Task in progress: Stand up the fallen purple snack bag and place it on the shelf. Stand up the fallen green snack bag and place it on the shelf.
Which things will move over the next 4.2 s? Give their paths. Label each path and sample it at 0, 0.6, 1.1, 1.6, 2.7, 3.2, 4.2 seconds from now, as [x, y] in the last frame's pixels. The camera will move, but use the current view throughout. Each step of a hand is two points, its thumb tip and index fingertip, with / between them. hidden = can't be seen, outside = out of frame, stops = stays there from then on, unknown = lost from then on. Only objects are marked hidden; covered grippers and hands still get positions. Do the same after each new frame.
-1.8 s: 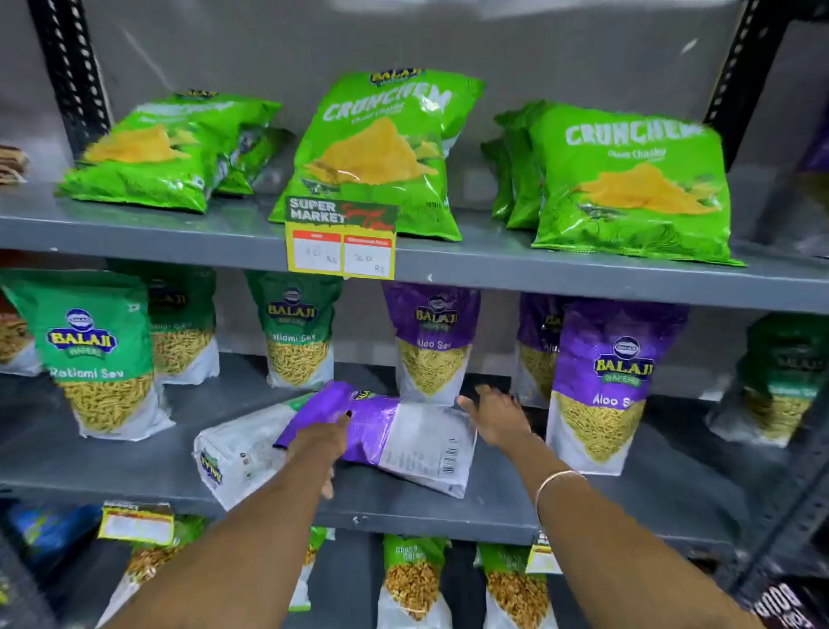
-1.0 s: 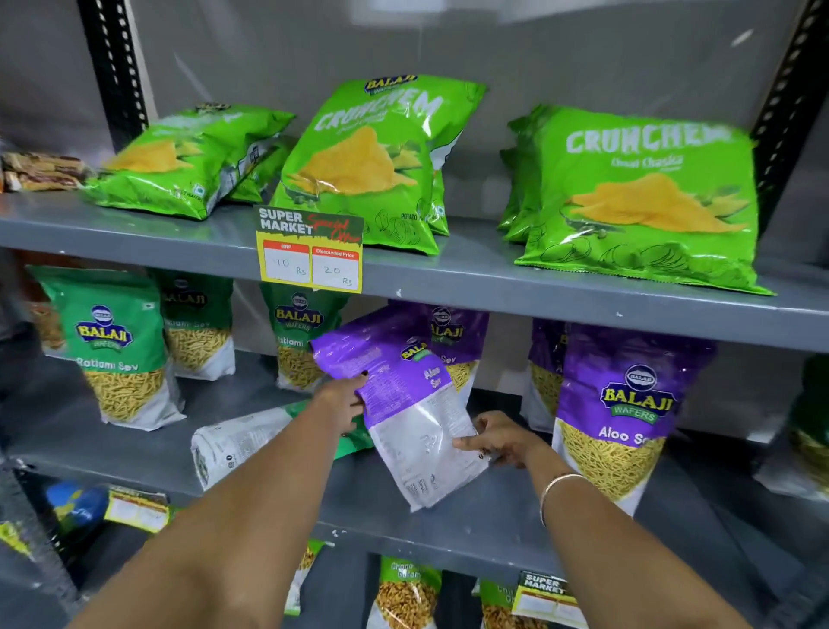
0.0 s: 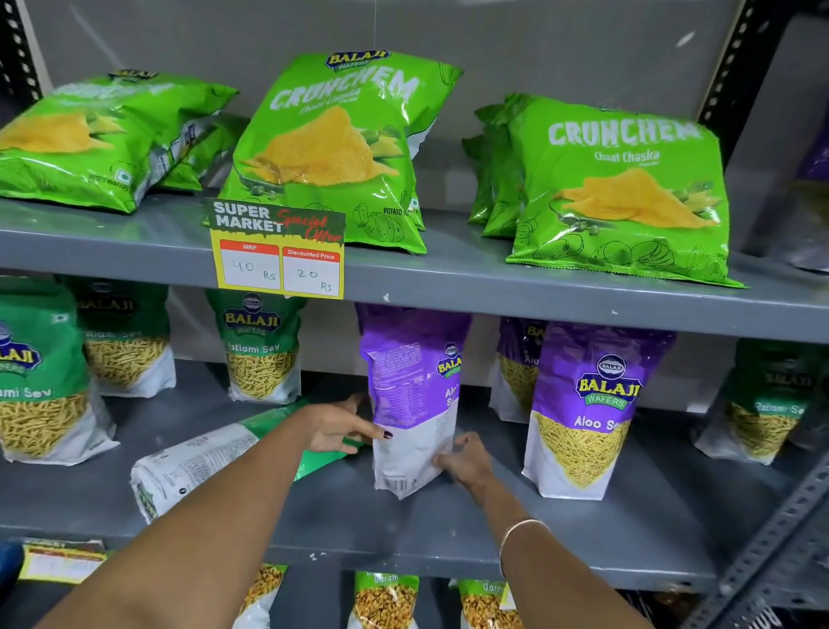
green Balaji Ratlami Sev bag: [231, 457] [231, 457] [231, 457] [231, 457] [191, 468] [205, 377] [196, 384]
left hand: [386, 445]/[377, 404] [384, 412]/[382, 412] [393, 426]/[379, 400] [402, 430]/[378, 412] [193, 466]/[184, 469] [199, 428]/[202, 396] [190, 430]/[204, 427]
right hand: [432, 465]/[455, 447] [382, 469]/[416, 443] [434, 462]/[436, 425] [431, 452]/[434, 418] [275, 447]/[272, 450] [254, 383]/[268, 364] [153, 461]/[229, 431]

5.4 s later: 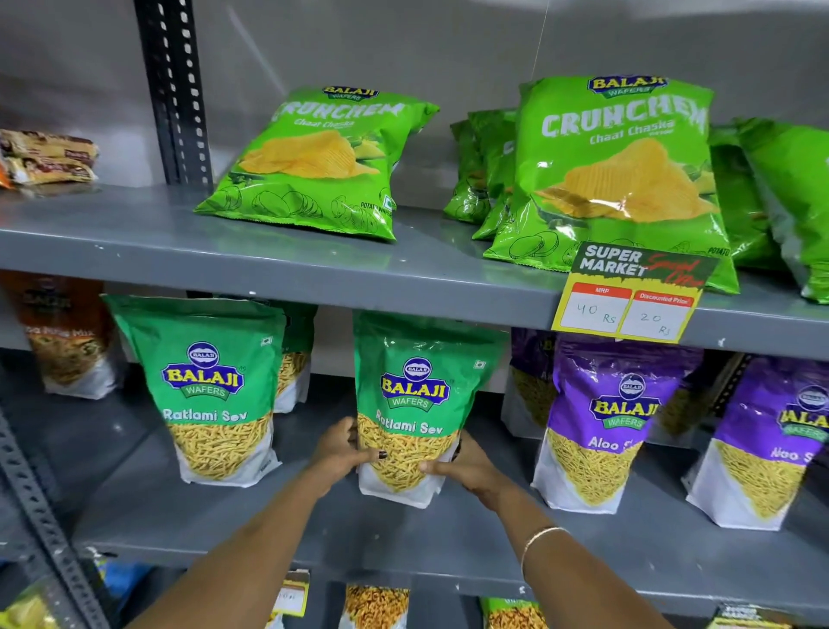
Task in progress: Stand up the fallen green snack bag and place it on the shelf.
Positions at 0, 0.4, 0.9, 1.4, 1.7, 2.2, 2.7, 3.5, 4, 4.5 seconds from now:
green Balaji Ratlami Sev bag: [414, 406] [414, 404] [414, 404] [414, 404] [414, 404] [414, 404] [416, 402] [415, 434] [408, 453] [406, 454]
green Balaji Ratlami Sev bag: [210, 389] [210, 389] [220, 389] [219, 408] [193, 433] [192, 434] [174, 436] stops
left hand: [377, 460]/[371, 435] [375, 460]/[353, 445] [185, 458]/[176, 436] [184, 476]/[185, 454] [152, 506]/[154, 478] [146, 517]/[154, 478] [302, 517]/[281, 520] [387, 496]/[362, 475] [380, 515]/[356, 493] [490, 555]/[466, 576]
right hand: [419, 474]/[422, 438] [413, 466]/[420, 448] [227, 462]/[278, 435] [198, 472]/[255, 438] [180, 500]/[242, 460] [186, 503]/[249, 462] [391, 488]/[449, 472] [429, 485]/[449, 468] [420, 505]/[445, 482] [545, 497]/[581, 489]

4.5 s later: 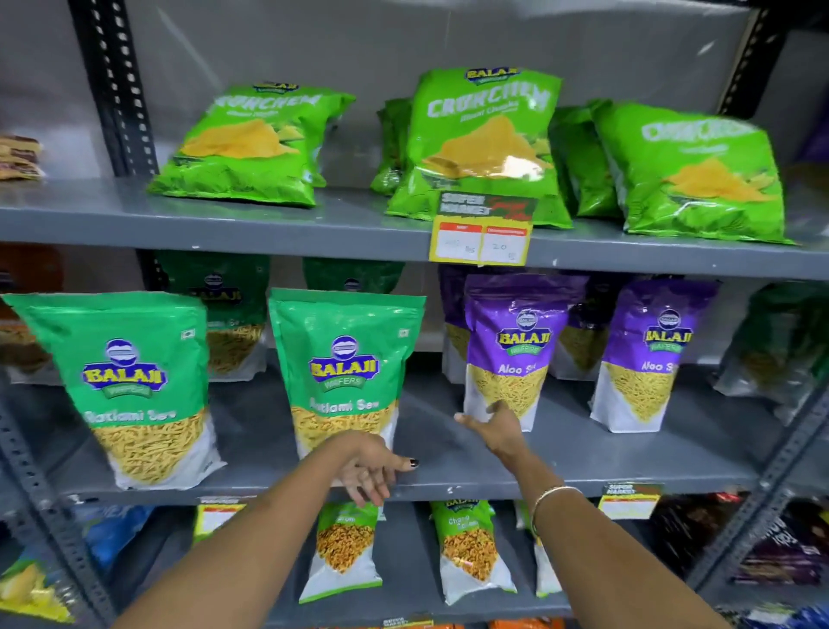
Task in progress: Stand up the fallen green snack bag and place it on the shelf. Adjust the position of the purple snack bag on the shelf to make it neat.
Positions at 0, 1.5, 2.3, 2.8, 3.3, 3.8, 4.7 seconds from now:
purple Balaji Aloo Sev bag: [516, 350] [527, 387] [530, 387] stops
purple Balaji Aloo Sev bag: [650, 354] [650, 354] [631, 353] [632, 353] [639, 353] [628, 357] [652, 383]
left hand: [416, 459]/[400, 480] [525, 445]/[490, 424] [541, 389]/[482, 379] [548, 392]/[484, 360] [554, 388]/[485, 366] [660, 395]/[594, 359] [683, 428]/[620, 415]
right hand: [462, 414]/[495, 409] [545, 448]/[544, 425] [665, 400]/[689, 380] [667, 390]/[695, 368] [672, 395]/[702, 368] [663, 397]/[666, 378] [699, 443]/[704, 420]

